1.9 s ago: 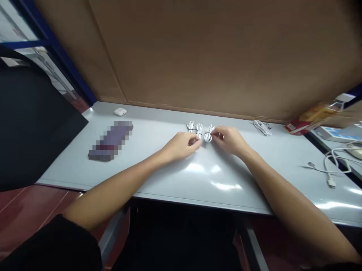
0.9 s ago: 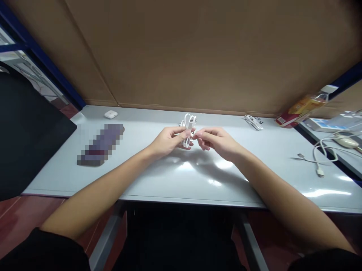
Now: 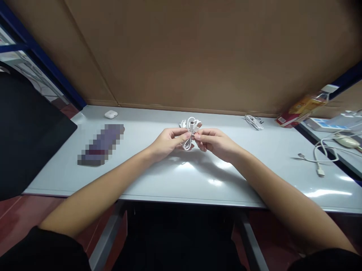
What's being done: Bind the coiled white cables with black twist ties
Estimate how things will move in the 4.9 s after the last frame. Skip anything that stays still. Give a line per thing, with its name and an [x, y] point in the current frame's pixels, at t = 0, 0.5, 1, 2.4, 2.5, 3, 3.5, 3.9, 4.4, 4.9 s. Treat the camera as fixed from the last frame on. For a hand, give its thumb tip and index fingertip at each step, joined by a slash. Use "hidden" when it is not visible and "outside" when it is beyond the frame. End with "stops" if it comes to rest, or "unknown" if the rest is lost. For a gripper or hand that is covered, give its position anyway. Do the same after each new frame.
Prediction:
coiled white cable: [191, 133] [188, 131] [189, 145] [198, 154] [198, 154] [197, 152] [208, 161] [209, 164] [235, 158] [239, 161]
black twist tie: [192, 134] [191, 134] [191, 133] [230, 124] [228, 124] [225, 129] stops
left hand: [192, 134]/[198, 136] [190, 130]/[188, 128] [196, 139]/[184, 139] [197, 164]/[200, 152] [197, 162]/[200, 151] [200, 160]/[199, 151] [201, 162]/[201, 161] [192, 147]/[192, 147] [191, 150]/[195, 141] [193, 153]/[198, 142]
right hand: [194, 137]/[201, 146] [190, 136]/[190, 141] [195, 136]/[196, 140] [237, 126]/[236, 128] [236, 129]/[234, 130] [229, 132]/[231, 134] [198, 152]/[201, 149] [202, 163]/[201, 152] [229, 158]/[224, 143] [227, 156]/[221, 148]

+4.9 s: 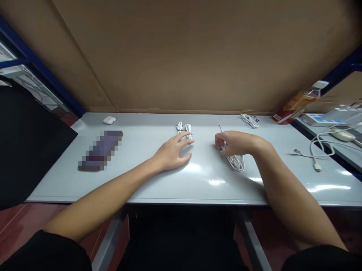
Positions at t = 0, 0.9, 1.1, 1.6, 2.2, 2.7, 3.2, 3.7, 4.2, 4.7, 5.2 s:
coiled white cable: [189, 132] [191, 140] [188, 142] [188, 137] [194, 136] [197, 137] [190, 130] [190, 131] [195, 142] [198, 181] [193, 153]
black twist tie: hidden [191, 139] [191, 140] [189, 141] hidden hidden [190, 135] [190, 136] [191, 151] [191, 175] [218, 121]
left hand: [189, 154]/[194, 143] [192, 142]/[188, 137] [191, 138]/[186, 137] [191, 143]/[188, 135] [192, 141]/[196, 141] [193, 143]/[197, 141] [188, 135]/[188, 131] [188, 137]/[188, 133] [188, 147]/[191, 141] [188, 182]/[193, 164] [193, 156]/[187, 153]
right hand: [223, 155]/[218, 148] [197, 141]/[194, 144] [193, 141]/[190, 145] [192, 141]/[192, 147] [194, 143]/[193, 149] [196, 145]/[198, 149] [192, 136]/[190, 140] [192, 135]/[191, 142] [195, 142]/[196, 147] [192, 162]/[190, 166] [222, 123]/[224, 127]

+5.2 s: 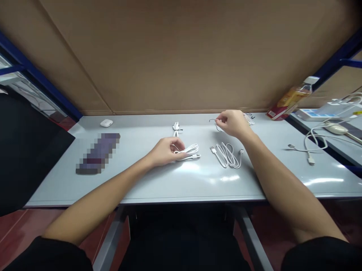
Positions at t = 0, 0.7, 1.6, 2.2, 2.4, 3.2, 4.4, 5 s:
coiled white cable: [188, 152] [193, 158] [215, 160] stops
coiled white cable: [176, 129] [176, 129] [186, 138] [186, 140] [184, 139] [179, 137] stops
black twist tie: [212, 120] [205, 127] stops
black twist tie: [178, 129] [178, 129] [187, 139] [189, 140] [186, 138] [183, 135] stops
left hand: [189, 156]/[183, 152] [188, 152]/[185, 156] [185, 146]/[177, 152] [187, 146]/[180, 153] [187, 146]/[182, 146] [182, 137]/[186, 134] stops
right hand: [217, 122]/[219, 125] [187, 147]/[191, 149] [192, 143]/[191, 142] [195, 142]/[195, 147] [194, 139]/[192, 144] [188, 135]/[190, 143] [188, 139]/[187, 144] [186, 136]/[189, 141]

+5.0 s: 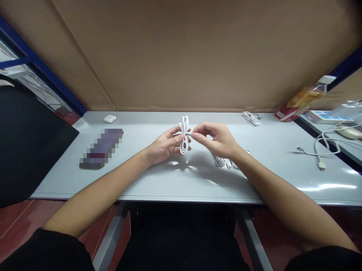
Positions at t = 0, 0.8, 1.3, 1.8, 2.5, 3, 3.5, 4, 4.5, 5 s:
coiled white cable: [184, 135] [185, 136] [189, 147] [187, 159] [187, 159] [187, 159] [187, 159] [187, 159] [188, 160] [187, 149]
black twist tie: [188, 135] [186, 135] [186, 153] [188, 131] [188, 139] [191, 143] [191, 148] [194, 143] [210, 121] [202, 125]
left hand: [186, 135]/[190, 132] [183, 137]/[191, 132] [186, 150]/[189, 140] [188, 141]/[192, 141] [190, 143]/[191, 148] [190, 145]/[189, 151] [189, 148]/[186, 155] [189, 141]/[187, 146] [190, 167]/[196, 152] [193, 153]/[186, 148]
right hand: [191, 134]/[194, 140] [190, 132]/[197, 140] [192, 138]/[194, 144] [194, 132]/[194, 139] [189, 141]/[191, 142] [193, 141]/[195, 148] [196, 145]/[198, 153] [200, 142]/[203, 149] [212, 124]/[211, 128] [199, 132]/[200, 135]

